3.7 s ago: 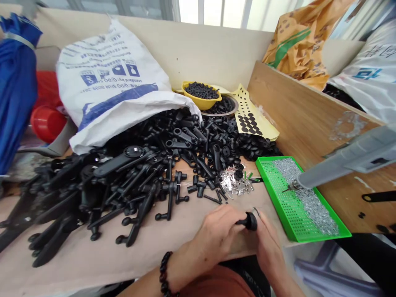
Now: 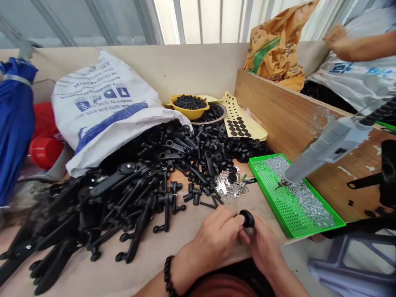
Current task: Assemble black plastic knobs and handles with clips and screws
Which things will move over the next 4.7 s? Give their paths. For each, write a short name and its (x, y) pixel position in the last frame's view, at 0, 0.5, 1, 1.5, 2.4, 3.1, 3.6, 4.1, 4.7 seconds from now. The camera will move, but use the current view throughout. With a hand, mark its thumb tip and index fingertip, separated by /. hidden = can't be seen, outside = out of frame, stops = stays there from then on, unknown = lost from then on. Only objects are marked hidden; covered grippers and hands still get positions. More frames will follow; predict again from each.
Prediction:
black plastic knob with stem: (247, 219) (242, 218) (241, 217) (249, 210) (273, 191) (268, 195) (258, 206) (256, 206) (248, 215)
black plastic lever handle: hidden hidden hidden hidden (247, 209) (249, 217) (245, 213) (250, 215) (238, 217)
left hand: (241, 228)/(247, 230) (237, 226)/(240, 228) (237, 227)/(240, 228) (206, 180)/(206, 179) (243, 216)/(246, 206) (253, 222)/(252, 222) (248, 224)/(250, 198) (254, 227)/(254, 201) (240, 220)/(247, 208)
right hand: (248, 212)/(245, 227) (242, 213)/(237, 222) unknown

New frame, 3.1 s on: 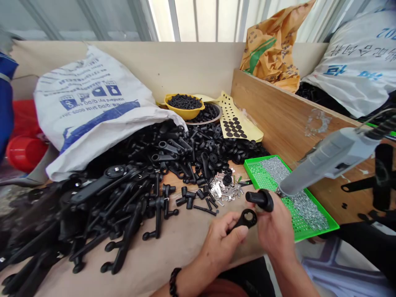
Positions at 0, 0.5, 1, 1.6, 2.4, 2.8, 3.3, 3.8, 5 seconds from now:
black plastic knob with stem: (262, 200) (252, 210) (251, 210) (243, 220) (267, 242) (263, 232) hidden hidden hidden
black plastic lever handle: (243, 222) (239, 218) (244, 220) (232, 222) (257, 244) (250, 231) (254, 222) (261, 214) (266, 224)
grey electric screwdriver: (328, 158) (328, 158) (328, 158) (328, 158) (328, 158) (328, 158) (326, 160) (343, 166) (377, 194)
left hand: (247, 228)/(246, 226) (242, 230)/(244, 202) (248, 234)/(248, 206) (234, 226)/(241, 213) (260, 252)/(272, 234) (260, 234)/(267, 226) (265, 209)/(263, 211) (273, 204)/(271, 206) (277, 215)/(275, 216)
right hand: (265, 193)/(258, 204) (259, 210)/(256, 219) (254, 206)/(257, 221) (251, 222)/(252, 232) (273, 247)/(262, 245) (267, 233)/(263, 238) (306, 181)/(311, 165) (304, 176)/(301, 180) (317, 196)/(312, 201)

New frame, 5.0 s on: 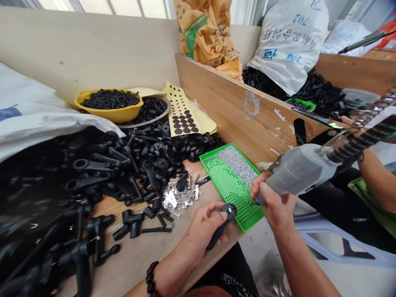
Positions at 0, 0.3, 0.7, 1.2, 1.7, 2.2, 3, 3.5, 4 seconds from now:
black plastic lever handle: (222, 224) (223, 226) (224, 226) (224, 224) (227, 223) (232, 221) (233, 220) (231, 220) (230, 221)
grey electric screwdriver: (298, 172) (330, 173) (321, 188) (317, 183) (314, 180) (313, 178) (346, 186) (321, 196) (317, 196)
left hand: (229, 212)/(231, 210) (230, 213)/(232, 212) (231, 213)/(232, 212) (231, 213)/(233, 213) (236, 217)/(236, 218) (242, 228)/(242, 222) (240, 230)/(242, 226) (239, 228)/(244, 226) (240, 229)/(245, 228)
right hand: (257, 183)/(256, 189) (276, 184)/(270, 193) (280, 199)/(261, 207) unknown

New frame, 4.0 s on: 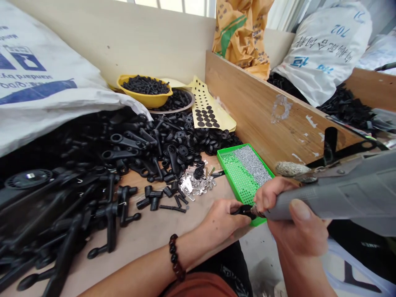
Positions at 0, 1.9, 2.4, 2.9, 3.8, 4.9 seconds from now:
black plastic lever handle: (244, 212) (204, 207) hidden hidden hidden hidden
grey electric screwdriver: (350, 192) hidden hidden (273, 168) stops
left hand: (254, 220)/(257, 221) (195, 208)/(198, 198) outside (127, 211)/(139, 198) (158, 206)/(168, 196) (149, 207)/(153, 184)

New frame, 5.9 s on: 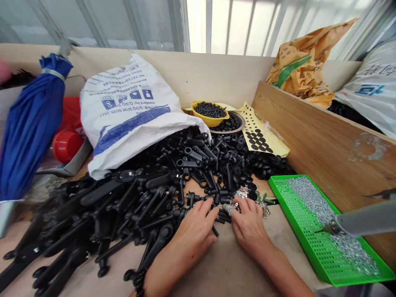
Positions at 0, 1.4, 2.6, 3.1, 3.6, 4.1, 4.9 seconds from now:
left hand: (211, 231)/(221, 212) (213, 199)/(221, 190) (216, 207)/(221, 197) (218, 211)/(224, 200) (225, 214)/(228, 201) (229, 218)/(233, 208) (234, 221)/(237, 205)
right hand: (235, 217)/(231, 217) (226, 204)/(216, 199) (263, 189)/(258, 190) (259, 192)/(253, 186) (255, 190)/(249, 186) (254, 188)/(252, 194) (256, 187)/(255, 195)

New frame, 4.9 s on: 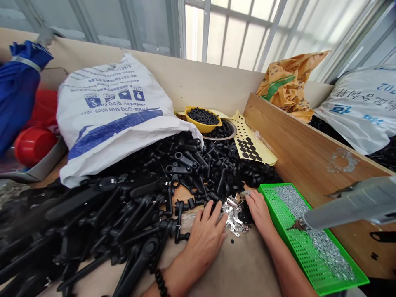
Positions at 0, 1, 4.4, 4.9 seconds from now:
left hand: (224, 231)/(228, 215) (230, 230)/(232, 213) (224, 177)/(226, 169) (194, 179)/(200, 170)

